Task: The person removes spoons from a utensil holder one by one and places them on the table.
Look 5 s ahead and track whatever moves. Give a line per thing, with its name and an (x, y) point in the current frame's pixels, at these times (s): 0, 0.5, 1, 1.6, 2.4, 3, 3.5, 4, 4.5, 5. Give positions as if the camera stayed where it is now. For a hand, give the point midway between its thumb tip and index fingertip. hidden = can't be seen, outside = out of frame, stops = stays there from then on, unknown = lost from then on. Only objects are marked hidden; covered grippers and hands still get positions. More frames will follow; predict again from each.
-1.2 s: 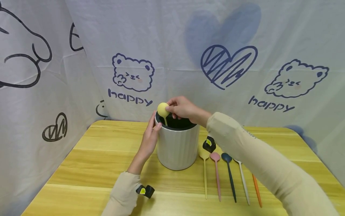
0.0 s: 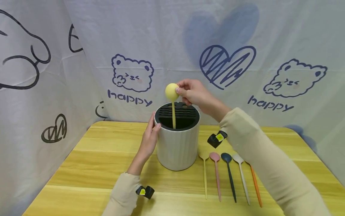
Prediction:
yellow plastic spoon: (174, 108) (178, 96) (184, 94) (191, 114) (204, 138) (217, 148) (231, 153) (249, 159) (259, 165) (266, 171)
right hand: (174, 91) (181, 77) (188, 72) (194, 91) (200, 113) (213, 122) (226, 128) (240, 134) (248, 139) (254, 145)

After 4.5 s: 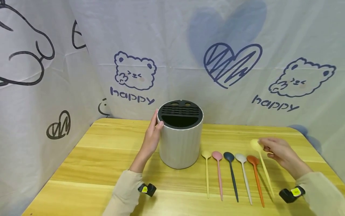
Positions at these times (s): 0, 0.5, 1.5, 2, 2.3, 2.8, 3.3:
yellow plastic spoon: (263, 166) (270, 172) (273, 178) stops
right hand: (252, 140) (257, 145) (257, 151) (258, 153) stops

